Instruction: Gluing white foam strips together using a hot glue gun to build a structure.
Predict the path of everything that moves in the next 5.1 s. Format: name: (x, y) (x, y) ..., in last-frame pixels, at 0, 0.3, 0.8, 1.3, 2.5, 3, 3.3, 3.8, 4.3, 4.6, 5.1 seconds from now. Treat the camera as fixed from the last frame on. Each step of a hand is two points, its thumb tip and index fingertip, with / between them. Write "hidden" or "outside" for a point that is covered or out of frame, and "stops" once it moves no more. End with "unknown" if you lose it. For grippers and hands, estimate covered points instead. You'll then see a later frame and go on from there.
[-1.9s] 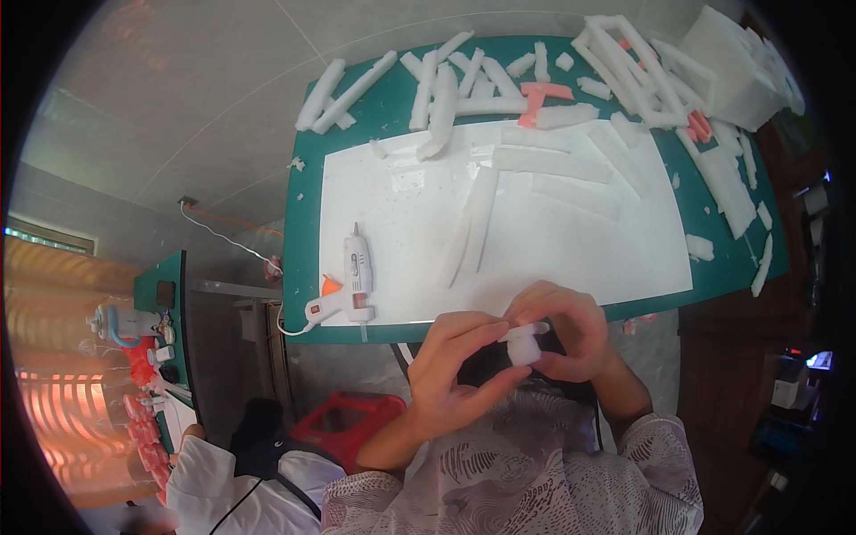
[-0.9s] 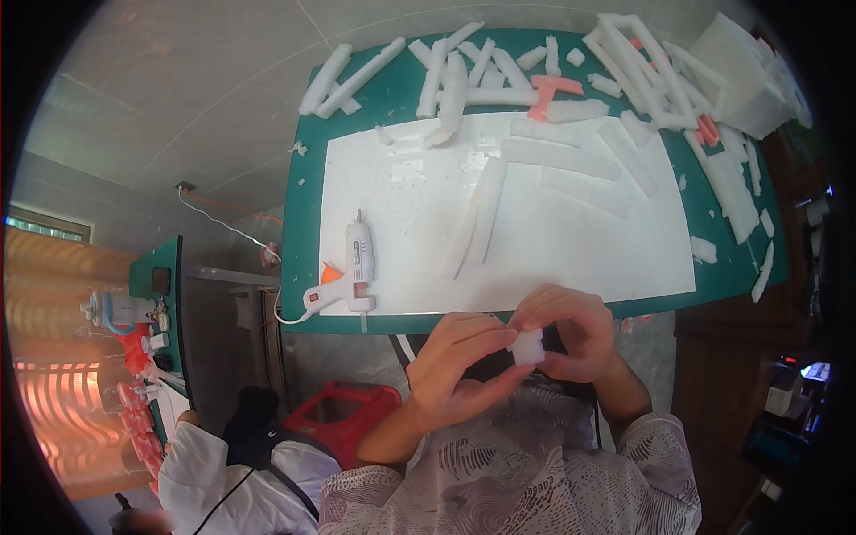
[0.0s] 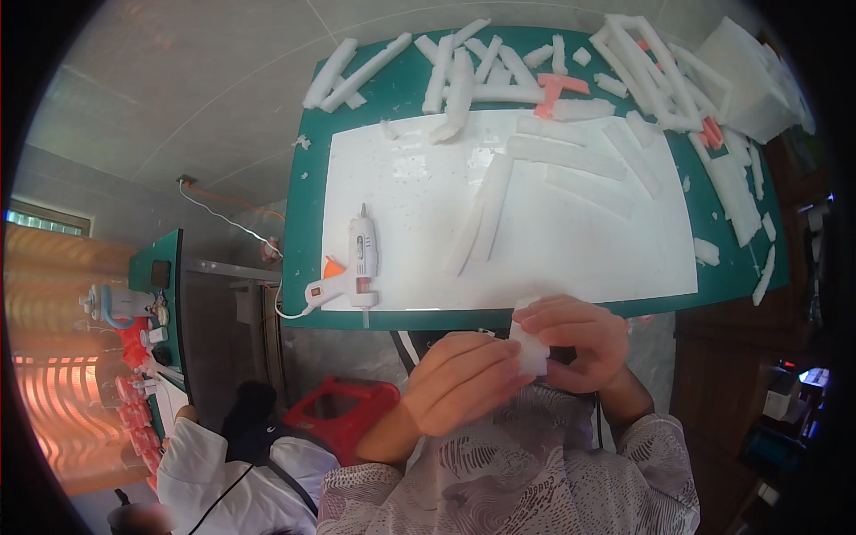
white foam strip with end block: (530, 340) (521, 329) (513, 336) (511, 353) (501, 362) (507, 340) stops
left hand: (521, 370)/(512, 352) (525, 383)/(514, 361) (519, 379)/(512, 344) (522, 372)/(506, 324) (514, 372)/(509, 336) (526, 378)/(510, 313) (523, 374)/(508, 302) (511, 356)/(507, 312) stops
right hand: (535, 361)/(533, 330) (531, 367)/(536, 343) (526, 370)/(526, 338) (522, 338)/(520, 321) (513, 353)/(515, 340) (515, 341)/(520, 322) (517, 337)/(524, 315) (516, 338)/(520, 318) (515, 344)/(521, 325) stops

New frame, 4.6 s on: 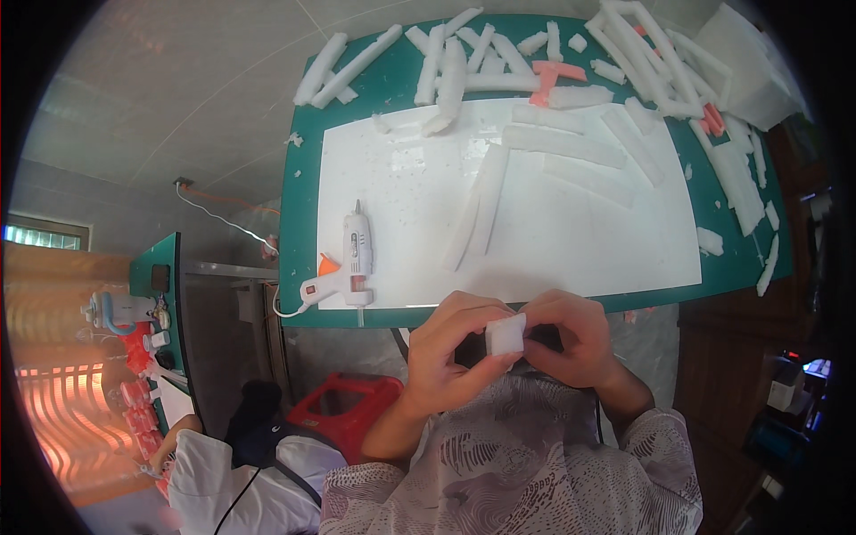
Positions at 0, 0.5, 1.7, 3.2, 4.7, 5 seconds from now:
left hand: (511, 351)/(507, 316) (514, 350)/(507, 314) (514, 356)/(512, 317) (501, 329)/(498, 290) (500, 333)/(504, 310) (504, 334)/(505, 311)
right hand: (517, 341)/(522, 324) (515, 342)/(522, 326) (516, 343)/(523, 327) (528, 327)/(538, 310) (541, 330)/(541, 288) (541, 332)/(538, 291)

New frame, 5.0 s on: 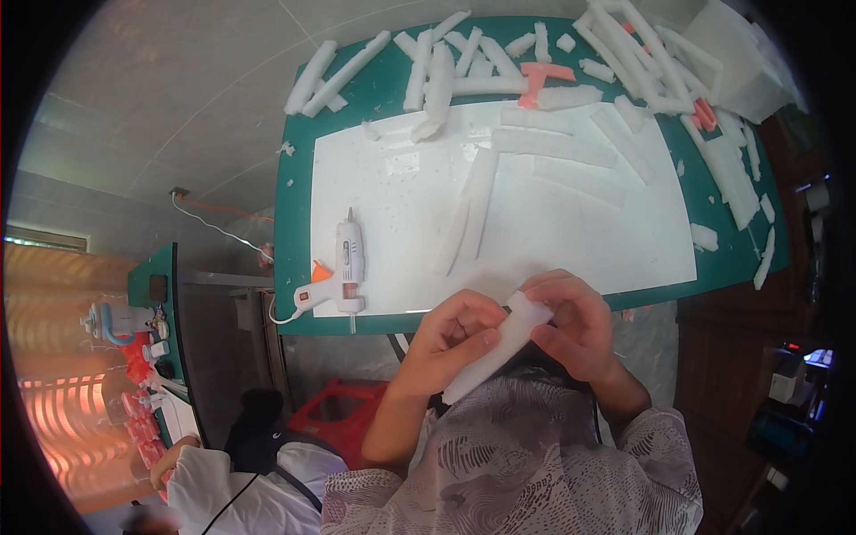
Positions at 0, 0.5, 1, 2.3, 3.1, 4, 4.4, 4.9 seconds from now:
white foam strip with end block: (499, 349) (508, 334) (563, 240) stops
white hot glue gun: (345, 270) (345, 270) (345, 270) (360, 267) (391, 290) stops
long curved white foam strip: (468, 209) (468, 209) (468, 209) (430, 234) stops
left hand: (496, 338)/(497, 314) (484, 333)/(488, 311) (444, 279)/(432, 254) (334, 305)/(335, 264) (361, 310)/(367, 289) (362, 309)/(366, 295) (355, 316)/(368, 294) (363, 311)/(366, 301)
right hand: (533, 335)/(529, 293) (548, 329)/(556, 263) (605, 264)/(613, 221) (452, 251)/(432, 221) (453, 249)/(442, 226) stops

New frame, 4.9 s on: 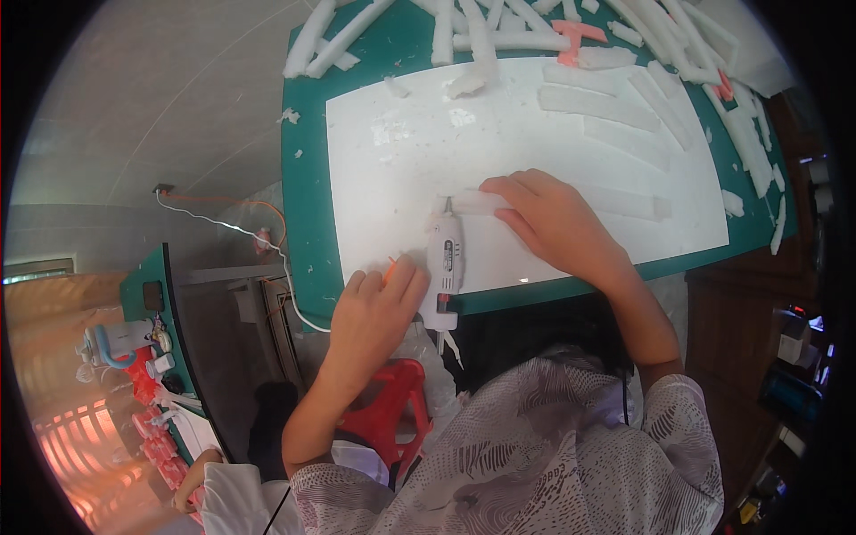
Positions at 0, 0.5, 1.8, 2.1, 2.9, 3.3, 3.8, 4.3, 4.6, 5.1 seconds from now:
white hot glue gun: (444, 267) (446, 267) (451, 271) (450, 269) (423, 285) (378, 289) (432, 308) (435, 308) (441, 302) (446, 298)
long curved white foam strip: (486, 203) (487, 202) (477, 205) (479, 202) (475, 202) (476, 194) (470, 222) stops
left hand: (404, 294)/(408, 282) (404, 294)/(410, 280) (412, 300)/(417, 283) (410, 303)/(416, 281) (390, 311)/(394, 283) (380, 314)/(367, 282) (395, 334)/(407, 298) (397, 339)/(411, 300) (403, 335)/(415, 296) (408, 328)/(418, 293)
right hand: (506, 212)/(493, 191) (507, 214)/(493, 190) (500, 215)/(486, 190) (499, 213)/(485, 188) (495, 213)/(484, 188) (489, 211)/(479, 175) (495, 235)/(485, 213) (496, 236)/(482, 212) (494, 239)/(481, 215) (492, 241)/(480, 219)

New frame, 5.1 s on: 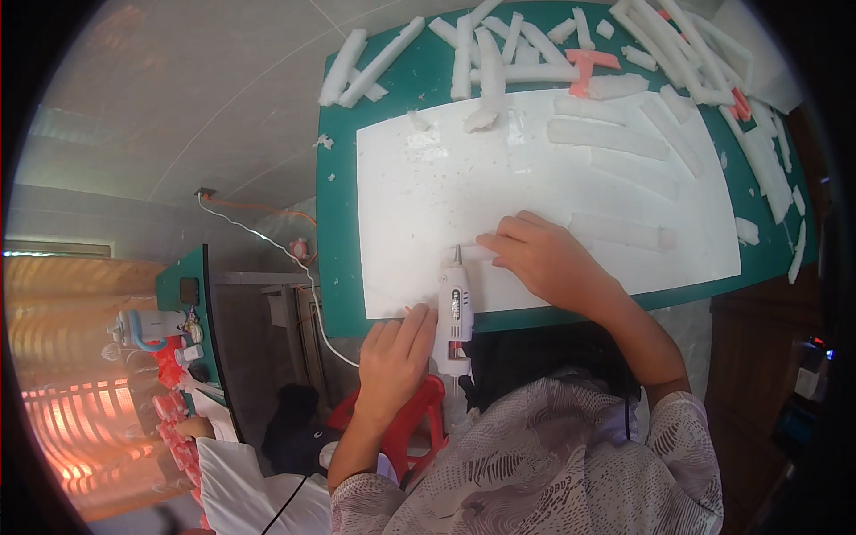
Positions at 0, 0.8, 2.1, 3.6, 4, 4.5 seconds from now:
white hot glue gun: (453, 317) (456, 316) (460, 316) (396, 240) stops
long curved white foam strip: (481, 253) (481, 254) (483, 254) (487, 255) (485, 274) (509, 284)
small white foam cube: hidden hidden hidden (449, 254) (430, 286) (446, 290)
left hand: (418, 341)/(429, 310) (420, 345)/(432, 311) (424, 342)/(432, 314) (393, 292)/(383, 249) (435, 301)/(429, 267) (435, 302)/(436, 291)
right hand: (499, 267)/(489, 246) (499, 268)/(491, 248) (499, 265)/(492, 246) (503, 266)/(493, 245) (508, 284)/(495, 263) (540, 283)/(530, 267)

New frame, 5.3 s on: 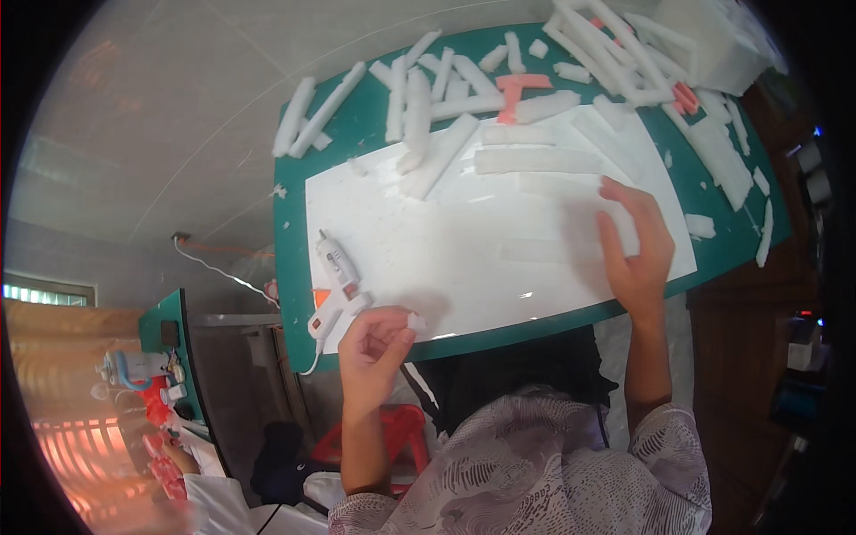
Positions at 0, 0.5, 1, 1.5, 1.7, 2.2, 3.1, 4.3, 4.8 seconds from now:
white foam strip with end block: (551, 251) (551, 251) (551, 251) (558, 254) (555, 256) (555, 256) (560, 258) (536, 277) (526, 279)
small white foam cube: (416, 324) (482, 268) (487, 254) (490, 258) (494, 258) (498, 261) (500, 260) (477, 291) (469, 294)
left hand: (409, 332)/(403, 317) (478, 276)/(480, 259) (490, 255)/(487, 247) (490, 257)/(490, 252) (493, 256)/(490, 252) (496, 258)/(494, 257) (495, 252)/(496, 237) (487, 308)/(478, 267) (478, 305)/(464, 277)
right hand: (601, 221)/(600, 189) (636, 249)/(637, 232) (626, 258)/(629, 239) (602, 272)/(603, 228) (593, 271)/(586, 231) (593, 272)/(586, 236) (598, 270)/(594, 236) (582, 289)/(577, 264) (570, 293)/(567, 268)

